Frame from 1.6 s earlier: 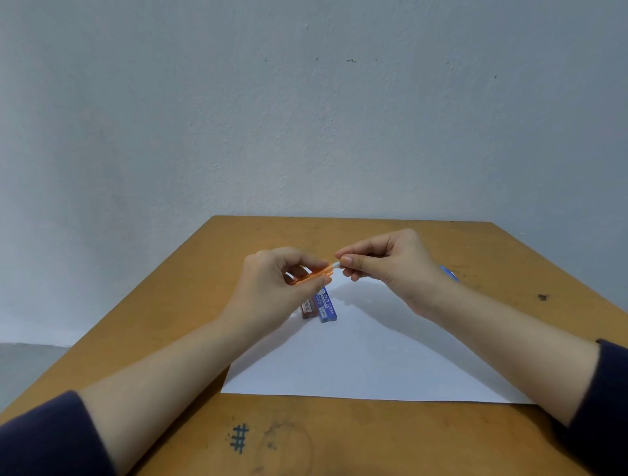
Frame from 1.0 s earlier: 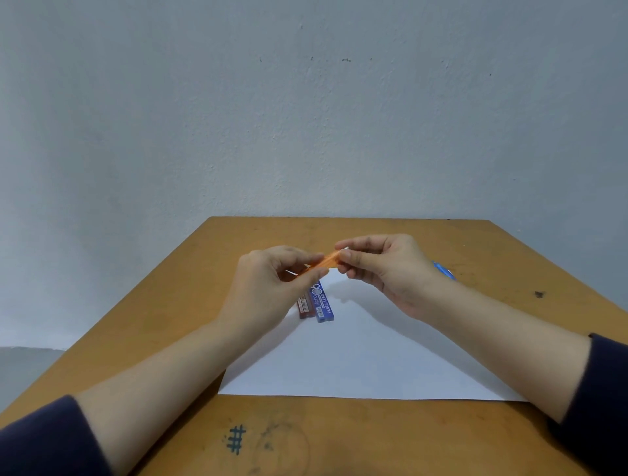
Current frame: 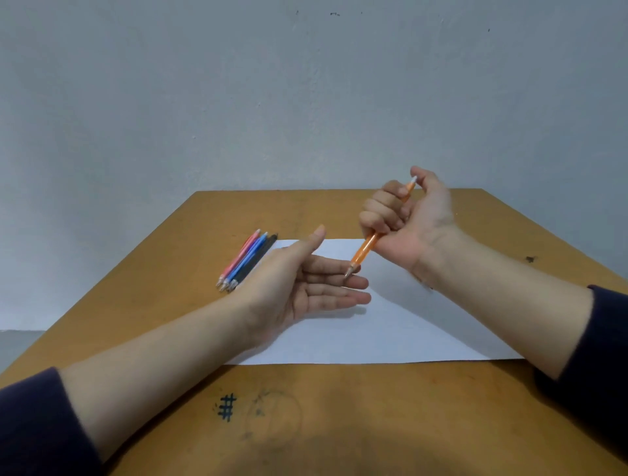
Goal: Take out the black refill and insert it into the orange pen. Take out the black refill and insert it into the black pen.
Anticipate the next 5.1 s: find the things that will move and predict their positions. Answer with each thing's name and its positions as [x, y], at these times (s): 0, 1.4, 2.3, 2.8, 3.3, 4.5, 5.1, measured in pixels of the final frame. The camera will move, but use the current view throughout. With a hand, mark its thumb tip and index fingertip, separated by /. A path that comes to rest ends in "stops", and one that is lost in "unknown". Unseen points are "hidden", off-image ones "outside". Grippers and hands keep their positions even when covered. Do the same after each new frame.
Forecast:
orange mechanical pencil: [379, 230] [383, 233] [356, 206] [364, 199] [400, 258] [409, 255] [409, 255]
black mechanical pencil: [252, 262] [252, 262] [252, 262] [252, 262] [252, 262] hidden [264, 251]
left hand: [330, 232]/[362, 278] [312, 216]/[380, 288] [334, 254]/[343, 254] [327, 250]/[334, 240] [332, 281]/[321, 243] [270, 231]/[274, 217] [269, 243]/[258, 236]
right hand: [405, 168]/[405, 196] [406, 184]/[416, 204] [380, 158]/[341, 175] [351, 184]/[351, 173] [369, 251]/[367, 225] [308, 258]/[297, 231] [288, 286]/[284, 249]

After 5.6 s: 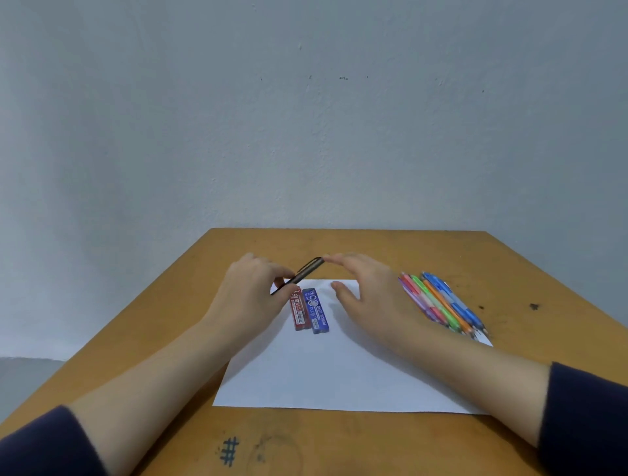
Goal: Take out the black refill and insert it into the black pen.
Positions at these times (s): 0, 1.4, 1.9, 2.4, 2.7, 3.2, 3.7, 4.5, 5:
small silver pencil cap: hidden [354, 263] [352, 267] [343, 298] [339, 305] [344, 304] stops
small gray pencil eraser plug: hidden hidden [339, 257] [336, 259] [339, 261] [340, 262] [350, 269] [349, 300] [348, 311]
left hand: [298, 273]/[301, 263] [303, 278]/[312, 267] [293, 272]/[300, 264] [291, 273]/[297, 265] [293, 276]/[300, 268] [294, 277]/[301, 268] [302, 284]/[310, 275] [298, 279]/[305, 270] [298, 280]/[306, 270]
right hand: [335, 279]/[321, 251] [359, 255]/[350, 256] [357, 264]/[349, 265] [350, 281]/[333, 283] [345, 296]/[332, 295] [352, 271]/[341, 266] [356, 265]/[349, 263] [356, 293]/[347, 294] [352, 306]/[347, 304]

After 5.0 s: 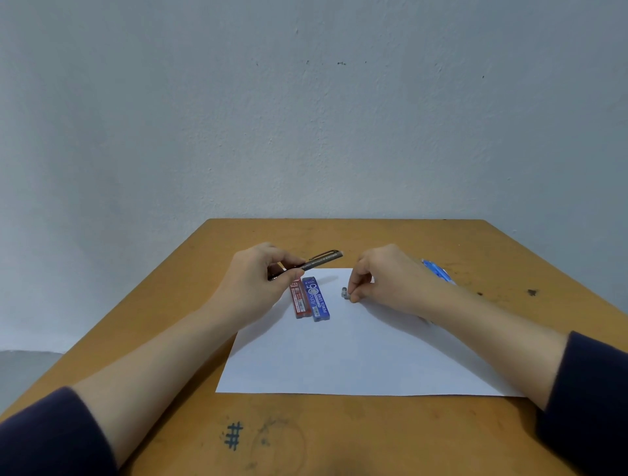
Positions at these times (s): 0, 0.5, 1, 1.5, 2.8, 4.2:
black mechanical pencil: [300, 267] [305, 267] [324, 273] [362, 288] [363, 315] [364, 314]
blue lead refill case: [316, 298] [316, 298] [316, 298] [316, 298] [318, 299] [319, 261]
left hand: [298, 268]/[306, 258] [301, 269]/[309, 260] [328, 284]/[325, 273] [341, 307]/[334, 269] [334, 317]/[315, 255] [322, 281]/[327, 239]
right hand: [352, 293]/[347, 292] [346, 256]/[346, 254] [343, 251]/[347, 238] [354, 251]/[350, 243] [353, 274]/[348, 273] [333, 253]/[341, 249]

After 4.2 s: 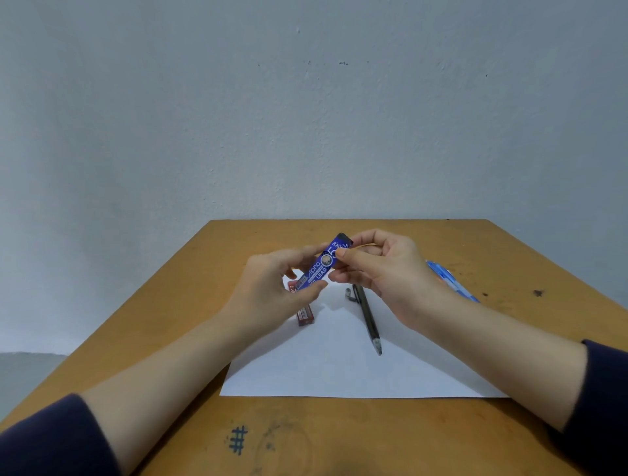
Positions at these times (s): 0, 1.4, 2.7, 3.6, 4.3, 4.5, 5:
blue lead refill case: [323, 263] [324, 269] [330, 267] [348, 241] [349, 250] [353, 245] [348, 255]
left hand: [326, 283]/[330, 241] [319, 288]/[327, 253] [326, 290]/[333, 253] [328, 268]/[337, 249] [301, 248]/[355, 276] [298, 249]/[349, 279] [294, 250]/[344, 281]
right hand: [337, 254]/[345, 250] [343, 248]/[340, 242] [348, 243]/[340, 235] [345, 238]/[346, 228] [355, 250]/[335, 222] [357, 245]/[343, 206] [359, 246]/[335, 236]

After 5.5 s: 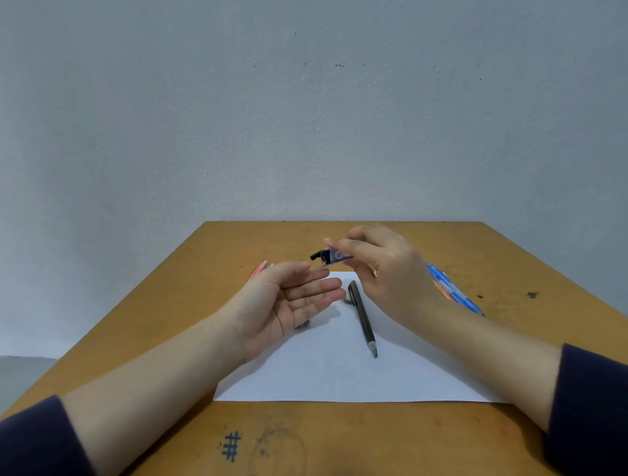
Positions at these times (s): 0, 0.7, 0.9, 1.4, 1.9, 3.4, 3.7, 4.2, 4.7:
blue lead refill case: [343, 255] [344, 255] [346, 255] [346, 255] [362, 247] [343, 269] [327, 295] [318, 292] [328, 314]
thin black pencil lead: [322, 266] [320, 265] [320, 265] [318, 265] [295, 264] [285, 275] stops
left hand: [313, 269]/[331, 279] [311, 267]/[315, 272] [312, 269]/[316, 276] [310, 269]/[312, 276] [285, 259]/[288, 261] [281, 254]/[282, 254] [281, 253]/[280, 253] [283, 255]/[281, 253] [285, 259]/[282, 257]
right hand: [348, 251]/[330, 236] [349, 256]/[332, 237] [351, 257]/[333, 236] [351, 259]/[333, 237] [358, 252]/[344, 228] [335, 263]/[324, 242] [317, 299]/[308, 260] [304, 315]/[304, 294] [307, 315]/[312, 303]

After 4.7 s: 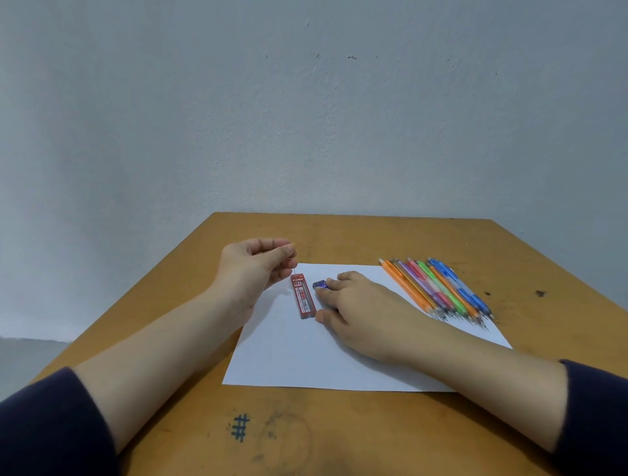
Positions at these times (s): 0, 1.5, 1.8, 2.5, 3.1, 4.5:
black mechanical pencil: hidden [362, 252] [359, 247] [356, 252] [354, 256] [286, 264]
small silver pencil cap: [351, 287] [351, 287] [351, 287] [351, 287] hidden [353, 264]
thin black pencil lead: [293, 267] [315, 255] [312, 256] [315, 259] hidden hidden
left hand: [293, 250]/[291, 248] [306, 261]/[309, 247] [306, 259]/[308, 245] [308, 260]/[311, 248] [312, 262]/[308, 234] [300, 221]/[300, 194]
right hand: [315, 305]/[319, 294] [361, 248]/[339, 234] [370, 250]/[348, 240] [368, 255]/[343, 241] [352, 256]/[329, 243] [348, 268]/[339, 260]

